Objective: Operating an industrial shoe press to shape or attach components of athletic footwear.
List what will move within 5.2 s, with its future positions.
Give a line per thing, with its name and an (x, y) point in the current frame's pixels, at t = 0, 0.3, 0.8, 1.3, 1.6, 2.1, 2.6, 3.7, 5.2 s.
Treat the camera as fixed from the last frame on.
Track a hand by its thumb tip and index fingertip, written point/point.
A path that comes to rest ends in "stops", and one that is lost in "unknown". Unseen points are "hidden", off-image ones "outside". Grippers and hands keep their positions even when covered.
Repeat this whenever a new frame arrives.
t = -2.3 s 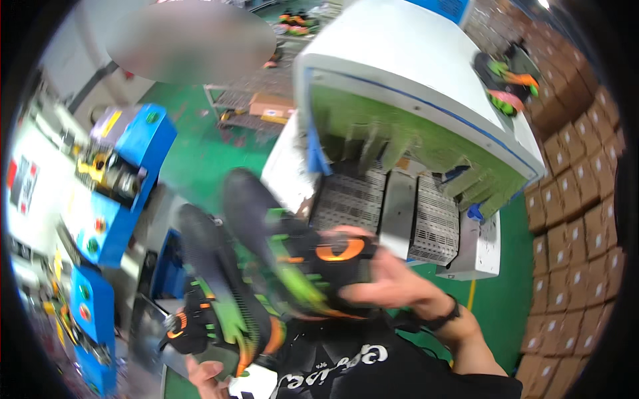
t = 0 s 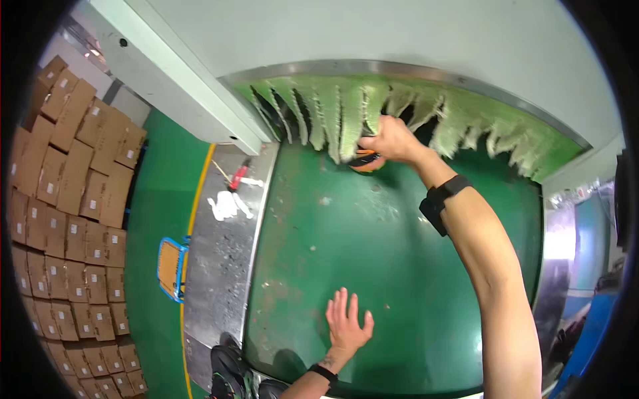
black and green sneaker: (366, 155) (384, 323) outside hidden hidden hidden hidden hidden hidden
left hand: (365, 314)/(352, 295) (348, 314)/(335, 297) outside unknown
right hand: (357, 142)/(372, 136) (410, 348)/(410, 339) unknown

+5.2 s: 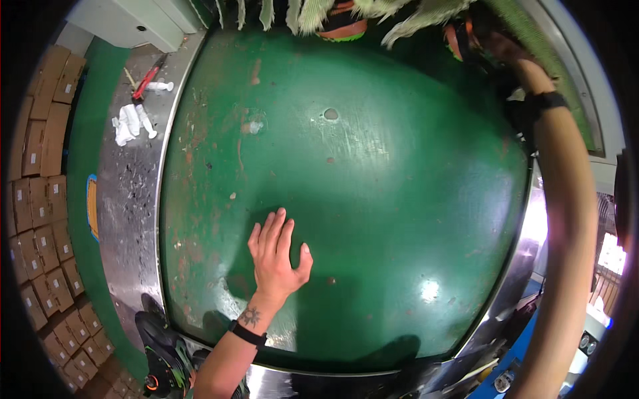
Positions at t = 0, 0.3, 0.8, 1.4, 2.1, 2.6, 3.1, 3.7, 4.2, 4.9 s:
black and green sneaker: (469, 40) (492, 81) outside outside outside (524, 366) (530, 334) (537, 338) stops
black and green sneaker: (541, 350) (541, 350) (541, 350) (541, 350) (534, 335) (543, 302) (427, 349) (452, 392) (452, 392) (433, 369)
left hand: (291, 246)/(278, 220) (289, 243)/(275, 219) outside/(380, 382) outside (532, 334)/(537, 326) (513, 330)/(523, 296) (394, 376)/(398, 361) (466, 377)/(476, 355) (499, 368)/(513, 352) (411, 386)/(423, 365)
right hand: (446, 47)/(433, 34) (471, 88)/(464, 64) outside outside outside (524, 379)/(524, 373) (537, 335)/(533, 336) (533, 359)/(542, 355) (521, 353)/(530, 343) outside

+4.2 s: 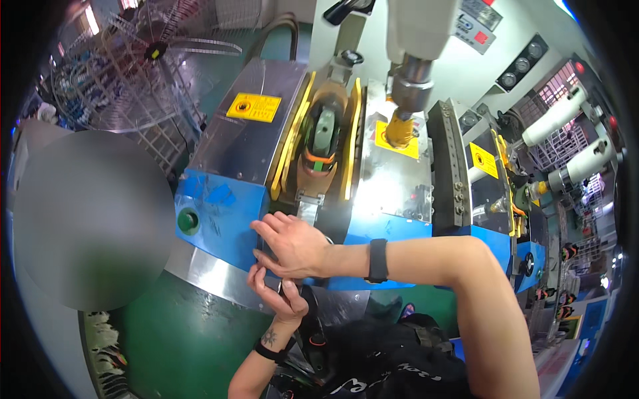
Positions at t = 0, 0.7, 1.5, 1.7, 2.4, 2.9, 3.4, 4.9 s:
black and green sneaker: (272, 373) (272, 373) outside outside outside outside hidden hidden
black and green sneaker: (315, 334) (304, 330) (287, 382) (278, 380) outside outside hidden hidden
left hand: (287, 282)/(260, 265) (317, 354)/(297, 337) outside outside outside outside outside outside
right hand: (259, 256)/(257, 226) (395, 315)/(398, 285) (331, 389)/(323, 360) (299, 391)/(288, 372) outside outside unknown

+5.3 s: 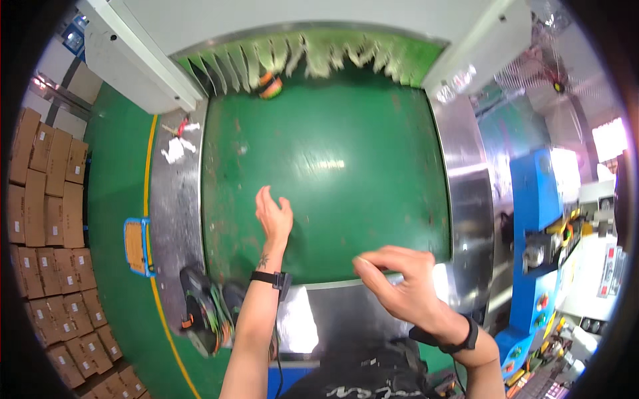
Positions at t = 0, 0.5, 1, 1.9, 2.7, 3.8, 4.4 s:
black and green sneaker: hidden hidden hidden (535, 386) (534, 383) (474, 357) (461, 355)
black and green sneaker: (269, 86) (272, 94) (417, 285) outside outside (540, 364) hidden
left hand: (282, 202)/(271, 191) (268, 196)/(256, 188) (305, 197)/(294, 185) (505, 397)/(521, 372) (528, 366)/(529, 365) (445, 358)/(450, 337) (425, 362)/(427, 341)
right hand: (365, 257)/(363, 258) (261, 82)/(273, 71) (431, 304)/(432, 298) outside outside (532, 362)/(539, 361) (480, 352)/(489, 344)

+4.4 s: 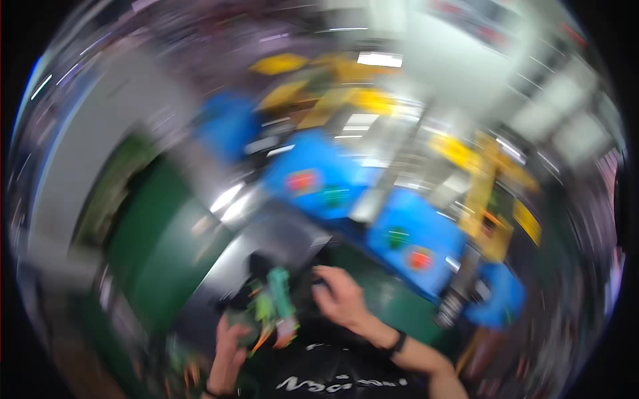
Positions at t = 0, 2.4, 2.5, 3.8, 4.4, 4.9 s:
black and green sneaker: (265, 304) (197, 270) (197, 270) hidden hidden hidden
black and green sneaker: (325, 92) (325, 92) (325, 92) (244, 101) (217, 247) (263, 251)
black and green sneaker: hidden (180, 292) (181, 293) (310, 130) (334, 95) (338, 109)
left hand: (249, 328)/(245, 308) (177, 315)/(184, 286) (182, 316)/(186, 282) (216, 135)/(224, 117) (199, 271)/(207, 269) (263, 276)/(251, 259)
right hand: (324, 285)/(326, 269) (207, 338)/(200, 295) (213, 336)/(206, 294) (319, 142)/(337, 132) (336, 75)/(342, 77) (336, 98)/(353, 93)

